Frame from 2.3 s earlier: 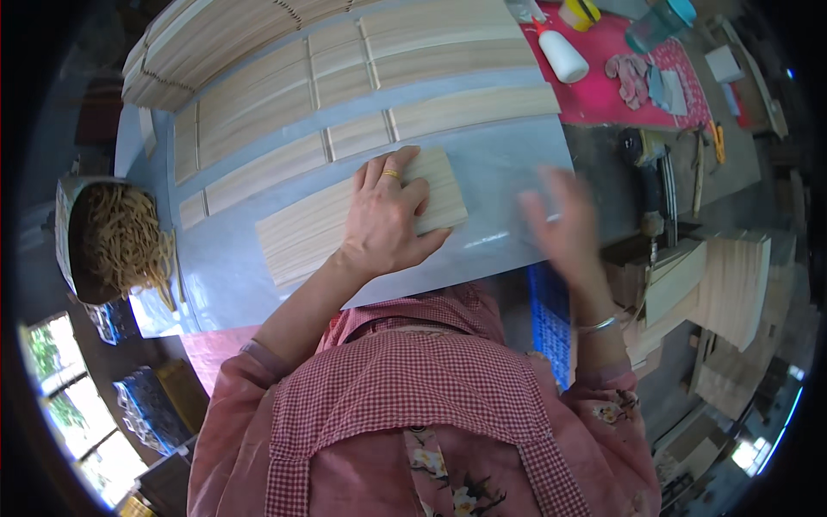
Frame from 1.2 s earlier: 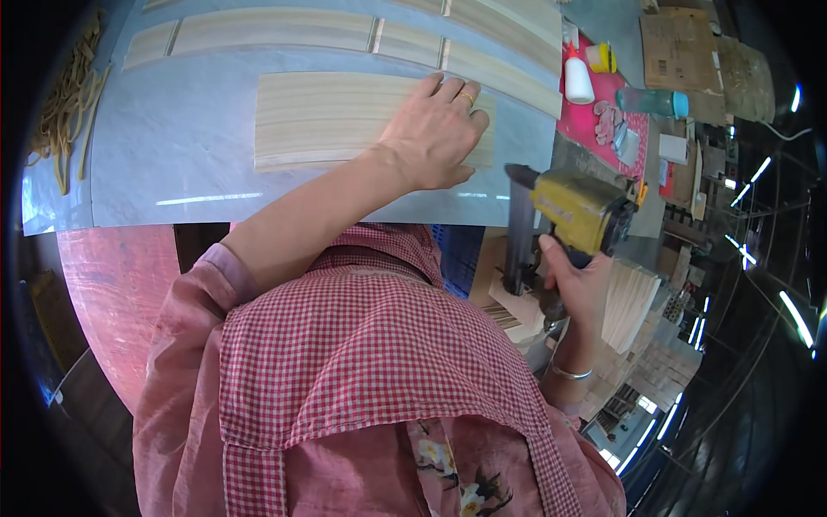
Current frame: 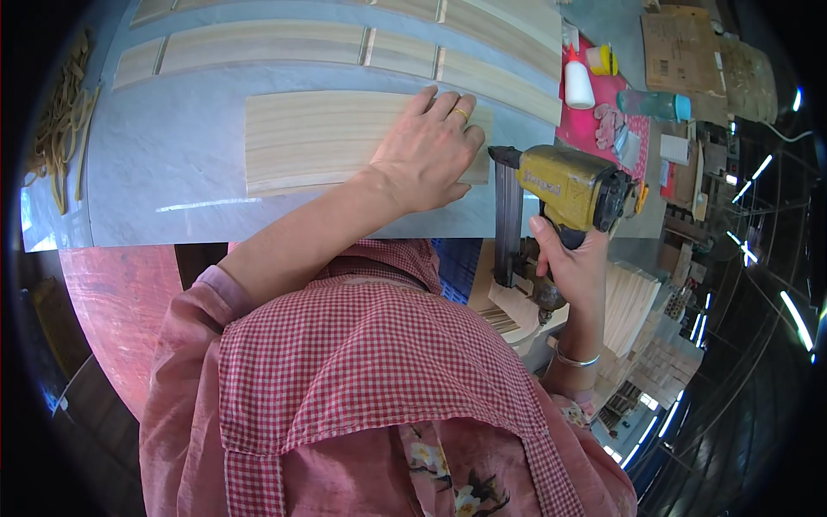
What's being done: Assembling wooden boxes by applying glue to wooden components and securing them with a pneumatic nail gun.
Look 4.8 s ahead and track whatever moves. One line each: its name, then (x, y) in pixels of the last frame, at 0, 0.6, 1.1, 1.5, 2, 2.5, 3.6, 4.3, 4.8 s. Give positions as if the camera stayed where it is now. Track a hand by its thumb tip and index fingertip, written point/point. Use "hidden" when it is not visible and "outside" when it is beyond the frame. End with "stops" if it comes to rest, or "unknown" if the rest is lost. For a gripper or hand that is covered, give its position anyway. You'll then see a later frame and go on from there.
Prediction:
shallow wooden box with base: (367, 141) (365, 144) (366, 142) (365, 145) (374, 138) (427, 137) (422, 144) (409, 142) (368, 119)
yellow pneumatic nail gun: (562, 194) (563, 184) (567, 140) (568, 144) (580, 171) (546, 221) (468, 230) (476, 232) (475, 203)
left hand: (462, 174)/(460, 133) (460, 171)/(460, 131) (458, 177)/(455, 132) (458, 177)/(456, 134) (307, 179)/(302, 88) (370, 166)/(369, 84) (353, 176)/(373, 95) (354, 177)/(374, 84) (311, 188)/(295, 96)
right hand: (535, 223)/(542, 213) (540, 213)/(543, 215) (543, 172)/(548, 185) (539, 173)/(541, 185) (555, 201)/(557, 212) (524, 248)/(528, 252) (446, 276)/(455, 245) (438, 279)/(455, 248) (436, 256)/(455, 217)

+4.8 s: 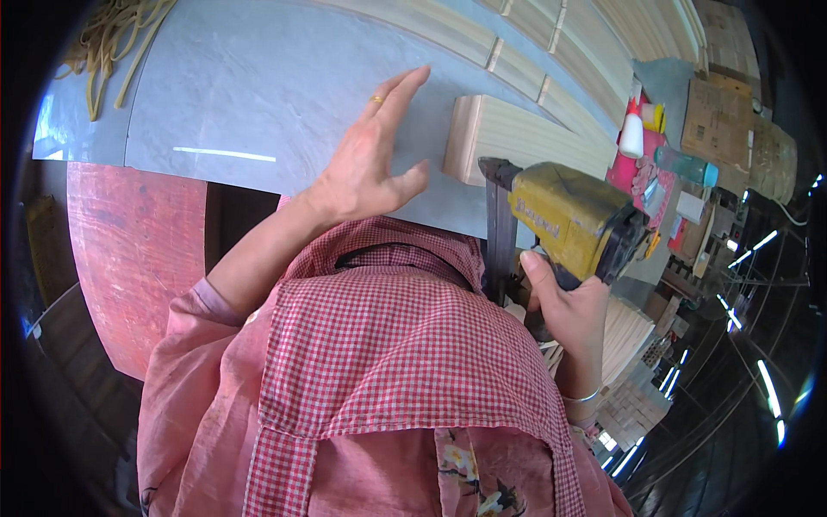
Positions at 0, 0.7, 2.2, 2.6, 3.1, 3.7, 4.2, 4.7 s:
shallow wooden box with base: (532, 142) (532, 142) (529, 152) (526, 152) (569, 167) (625, 169) (568, 131) (139, 234)
yellow pneumatic nail gun: (565, 222) (581, 186) (624, 176) (623, 171) (635, 202) (625, 249) stops
left hand: (415, 168)/(434, 76) (459, 169)/(436, 81) (511, 193)/(525, 152) (511, 190)/(523, 151) (499, 188)/(516, 145) (565, 161)/(550, 125) (445, 98)/(510, 93) (192, 253)/(154, 234)
right hand: (525, 260)/(543, 230) (554, 215)/(555, 213) (604, 204)/(606, 202) (607, 199)/(608, 198) (614, 213)/(628, 209) (595, 203)/(602, 201) (484, 253)/(497, 181) (345, 255)/(331, 179)

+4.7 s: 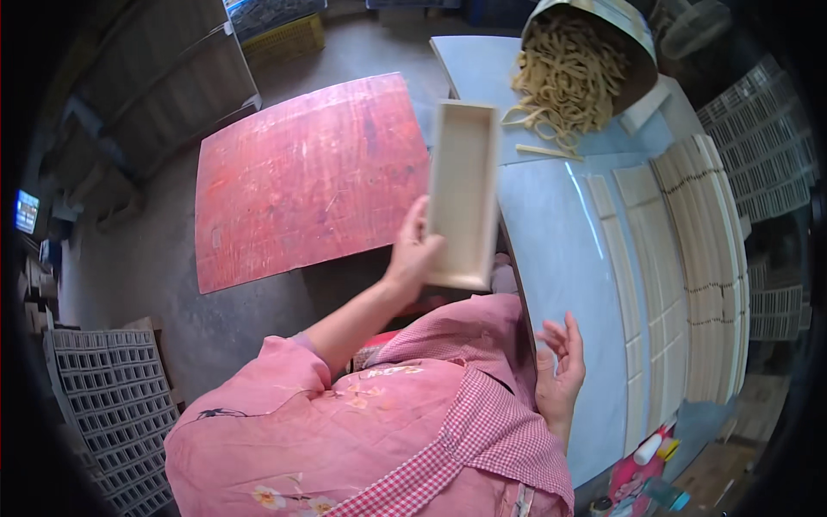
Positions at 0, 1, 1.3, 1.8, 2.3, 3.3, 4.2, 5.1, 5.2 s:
shallow wooden box with base: (461, 194) (399, 139) (396, 110) (391, 95) (373, 89) (399, 94) stops
grooved wooden strip folding into a frame: (625, 317) (625, 317) (625, 317) (625, 317) (625, 317) (616, 334) (614, 328) (606, 341) (606, 342)
left hand: (437, 242)/(428, 199) (402, 187)/(404, 186) (400, 149)/(404, 151) (389, 131)/(391, 135) (375, 125)/(373, 125) (564, 162)/(568, 168) (581, 242)/(586, 228) (567, 311)/(605, 290) (564, 312)/(604, 292)
right hand: (537, 349)/(564, 316) (546, 344)/(549, 332) (546, 345)/(547, 336) (546, 353)/(544, 345) (536, 349)/(536, 339) (625, 432)/(631, 433) (607, 377)/(612, 372) (583, 355)/(595, 361) (584, 356)/(595, 361)

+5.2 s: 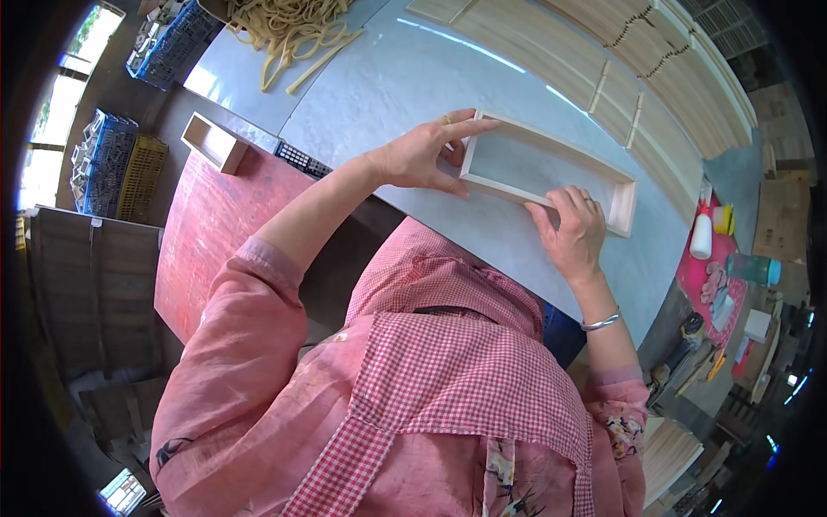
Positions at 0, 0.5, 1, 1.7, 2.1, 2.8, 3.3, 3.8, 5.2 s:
grooved wooden strip folding into a frame: (549, 172) (551, 169) (534, 205) (535, 208) (556, 210) (562, 225) (557, 221) (552, 225) (565, 225)
tan rubber band: (324, 61) (324, 61) (324, 61) (413, 34) (548, 129) (535, 192) (558, 221) (571, 194) hidden
left hand: (467, 183)/(494, 127) (464, 183)/(499, 129) (481, 204)/(507, 169) (479, 216)/(517, 154) (478, 217)/(508, 131) (474, 211)/(500, 145) (468, 215)/(496, 145) (460, 214)/(493, 145) (461, 211)/(476, 180)
right hand: (534, 205)/(550, 203) (482, 200)/(465, 170) (379, 105)/(357, 79) (431, 42)/(429, 41) (563, 119)/(566, 119) (470, 225)/(484, 228) (548, 281)/(553, 289) (630, 299)/(646, 279) (529, 208)/(554, 182)

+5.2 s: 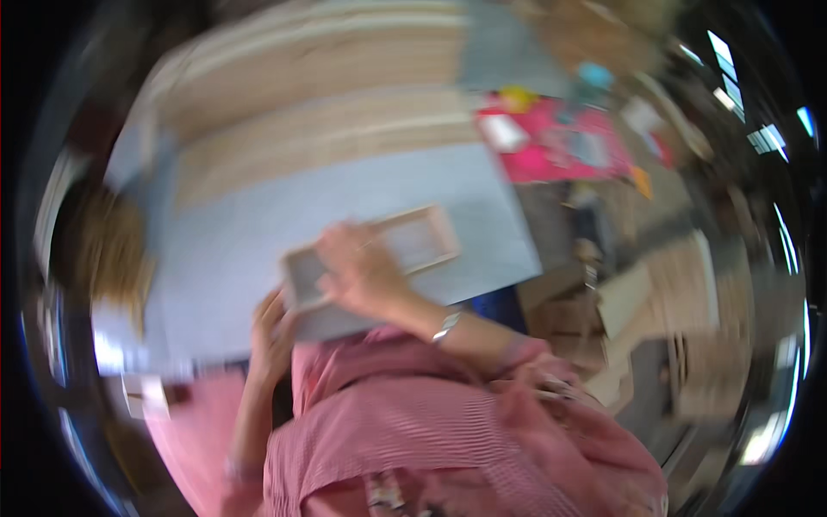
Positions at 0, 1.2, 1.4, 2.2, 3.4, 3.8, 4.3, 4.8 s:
grooved wooden strip folding into a frame: (371, 256) (366, 262) (363, 261) (347, 250) (345, 243) stops
white glue bottle with red nozzle: (501, 131) (501, 131) (501, 131) (498, 129) (466, 199) (455, 203) (431, 207) (416, 225)
crumpled pink rag: (558, 140) (558, 140) (558, 140) (558, 140) (485, 150) (535, 135) (536, 147) (536, 147)
left hand: (293, 321)/(286, 292) (288, 318)/(280, 288) (279, 302)/(271, 270) (281, 271)/(269, 248) (469, 220)/(447, 198) (452, 221)/(435, 191) (445, 202)/(433, 186) (375, 277)/(369, 245)
right hand: (325, 277)/(320, 245) (455, 254)/(451, 250) (454, 232)/(447, 225) (493, 143)/(509, 133) (506, 155)/(508, 139) (543, 126)/(544, 124) (440, 234)/(440, 199) (435, 231)/(449, 187)

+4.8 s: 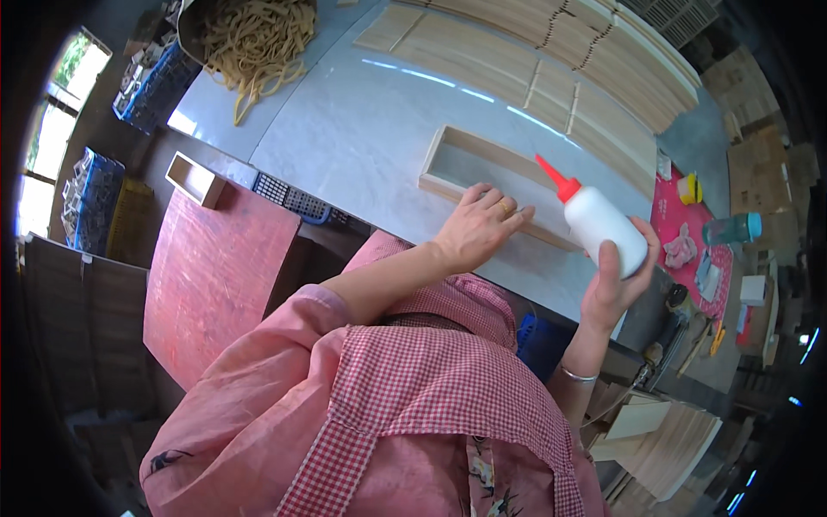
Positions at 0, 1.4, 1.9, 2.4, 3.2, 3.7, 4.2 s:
white glue bottle with red nozzle: (600, 226) (490, 138) (507, 125) (562, 160) (634, 226) (642, 251) (626, 273)
left hand: (504, 236)/(523, 207) (502, 270)/(512, 252) (502, 270)/(511, 251) (500, 266)/(507, 248) (493, 269)/(502, 250) unknown
right hand: (606, 243)/(634, 220) (503, 175)/(533, 144) (515, 156)/(546, 133) (560, 187)/(591, 169) (624, 240)/(651, 232) (632, 264)/(658, 255) (619, 290)/(643, 276)

